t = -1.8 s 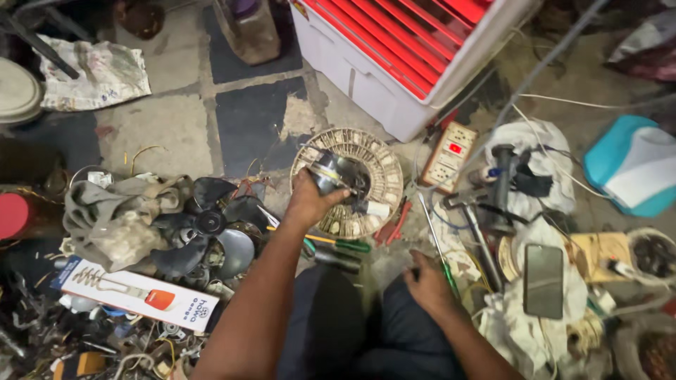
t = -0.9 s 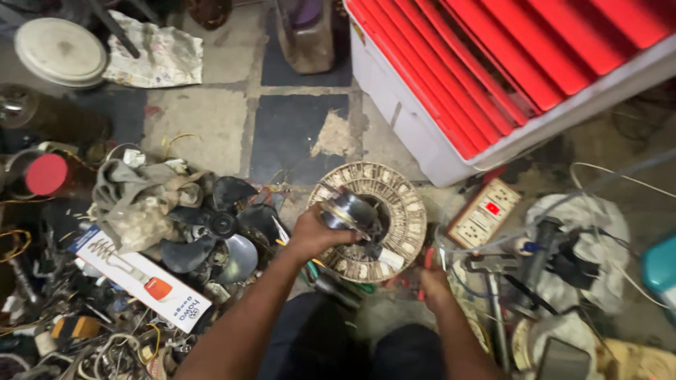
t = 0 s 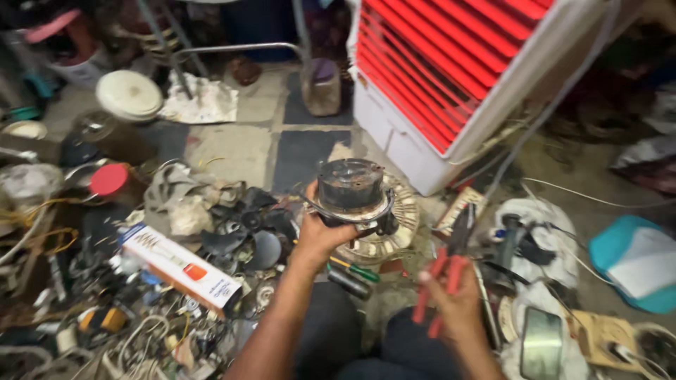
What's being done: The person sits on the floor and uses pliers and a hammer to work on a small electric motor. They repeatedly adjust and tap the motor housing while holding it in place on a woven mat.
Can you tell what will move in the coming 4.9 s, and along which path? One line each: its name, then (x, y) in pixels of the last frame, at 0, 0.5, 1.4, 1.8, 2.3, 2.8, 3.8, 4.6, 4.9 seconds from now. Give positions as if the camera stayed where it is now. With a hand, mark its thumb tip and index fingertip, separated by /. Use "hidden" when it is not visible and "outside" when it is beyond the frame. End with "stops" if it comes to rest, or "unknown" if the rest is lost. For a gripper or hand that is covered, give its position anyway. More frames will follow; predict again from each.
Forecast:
black electric fan motor: (351, 193) (376, 212) (377, 217) (379, 219) (379, 226) (374, 221) (376, 225) (376, 238) (376, 231)
left hand: (360, 229)/(330, 177) (386, 250)/(352, 188) (388, 246)/(351, 194) (392, 249)/(351, 198) (394, 251)/(351, 199) (392, 247)/(346, 206) (393, 261)/(354, 214) (347, 236)/(378, 229) (351, 234)/(385, 232)
right hand: (427, 273)/(443, 260) (424, 231)/(439, 212) (446, 254)/(451, 238) (426, 254)/(430, 246) (435, 248)/(438, 236) (445, 268)/(446, 260) (439, 257)/(445, 249) (428, 269)/(428, 259) (467, 255)/(480, 244)

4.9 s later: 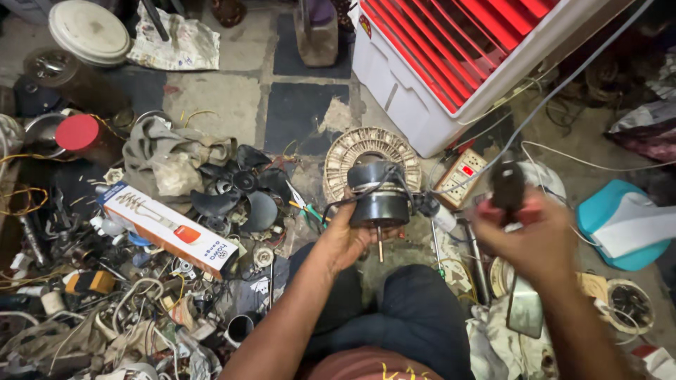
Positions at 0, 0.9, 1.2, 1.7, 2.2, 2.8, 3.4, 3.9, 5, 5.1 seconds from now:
black electric fan motor: (378, 194) (365, 184) (350, 180) (354, 171) (364, 175) (383, 175) (367, 196) (361, 202) (352, 182) (352, 187)
left hand: (354, 196)/(387, 195) (332, 186)/(371, 177) (333, 187)/(346, 176) (347, 179)/(352, 166) (351, 185)/(356, 177) (342, 188)/(334, 146) (357, 194)/(355, 166) (341, 189)/(348, 169) (325, 163)/(341, 166) (327, 165)/(339, 167)
right hand: (476, 220)/(490, 209) (461, 233)/(470, 228) (390, 233)/(408, 213) (372, 196)/(387, 173) (378, 186)/(380, 177) (389, 201)/(404, 166) (370, 230)/(393, 175) (400, 224)/(405, 200) (404, 219)/(422, 201) (423, 218)/(431, 216)

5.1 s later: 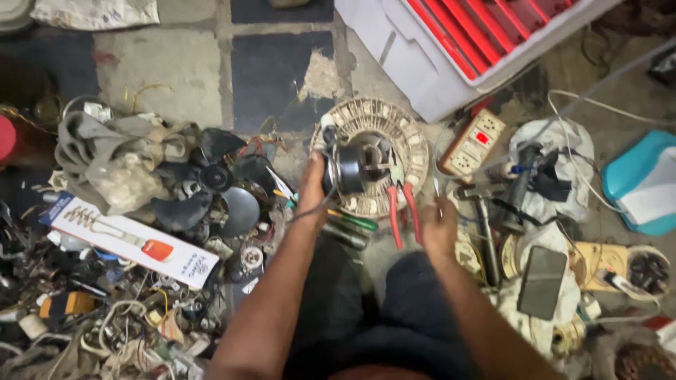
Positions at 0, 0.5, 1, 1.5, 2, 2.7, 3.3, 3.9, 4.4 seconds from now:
black electric fan motor: (345, 170) (337, 183) (336, 184) (352, 173) (371, 183) (366, 185) (372, 181) (360, 172) (354, 177)
left hand: (312, 149)/(328, 145) (314, 169)/(317, 158) (311, 170)/(318, 163) (299, 155)/(335, 144) (334, 162)/(354, 138) (328, 164)/(351, 147) (338, 159)/(355, 137) (336, 156)/(340, 134) (333, 161)/(327, 150)
right hand: (429, 199)/(437, 194) (386, 206)/(390, 206) (418, 212)/(420, 207) (432, 213)/(435, 203) (441, 186)/(438, 178) (405, 208)/(405, 198) (405, 213)/(411, 208) (389, 177)/(393, 180) (381, 183)/(386, 183)

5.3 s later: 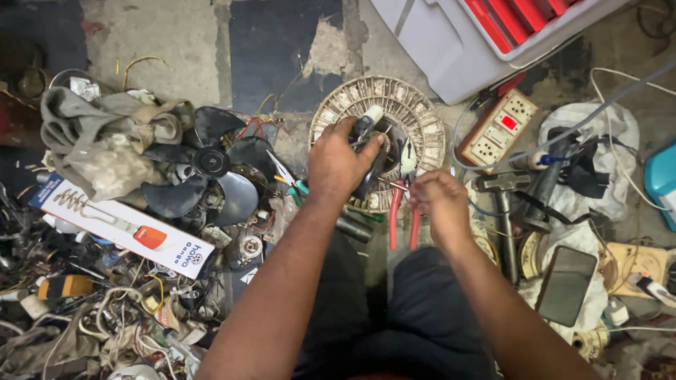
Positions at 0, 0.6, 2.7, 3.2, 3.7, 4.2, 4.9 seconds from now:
right hand: (420, 184)/(419, 182) (384, 187)/(389, 180) unknown

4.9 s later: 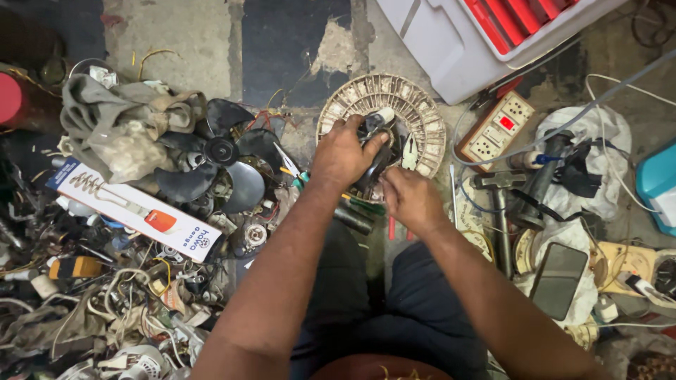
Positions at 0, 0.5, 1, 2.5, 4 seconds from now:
right hand: (383, 180)/(386, 178) (384, 180)/(387, 180) (385, 191)/(389, 194) (380, 188)/(384, 189) (382, 181)/(386, 183)

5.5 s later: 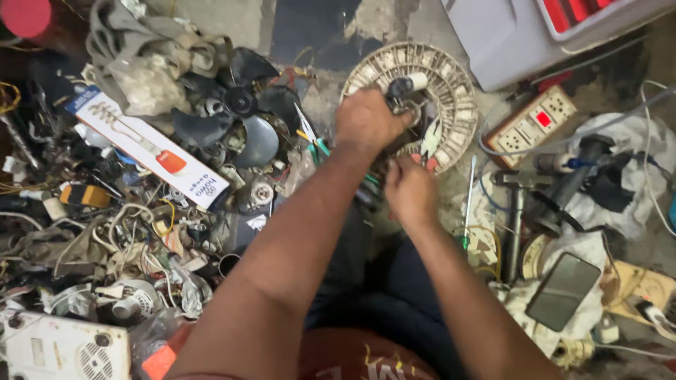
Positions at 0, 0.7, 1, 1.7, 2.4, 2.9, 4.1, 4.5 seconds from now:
left hand: (413, 116)/(378, 105) (420, 99)/(387, 80) (416, 102)/(385, 82) (421, 94)/(388, 86) (424, 98)/(397, 89) (431, 101)/(401, 79) (420, 101)/(393, 80) (422, 100)/(393, 79)
right hand: (393, 164)/(394, 170) (410, 157)/(407, 158) (403, 148)/(399, 156) (364, 88)/(378, 93) (413, 154)/(416, 156) (411, 155)/(414, 157) (410, 147)/(400, 156) (404, 149)/(398, 157)

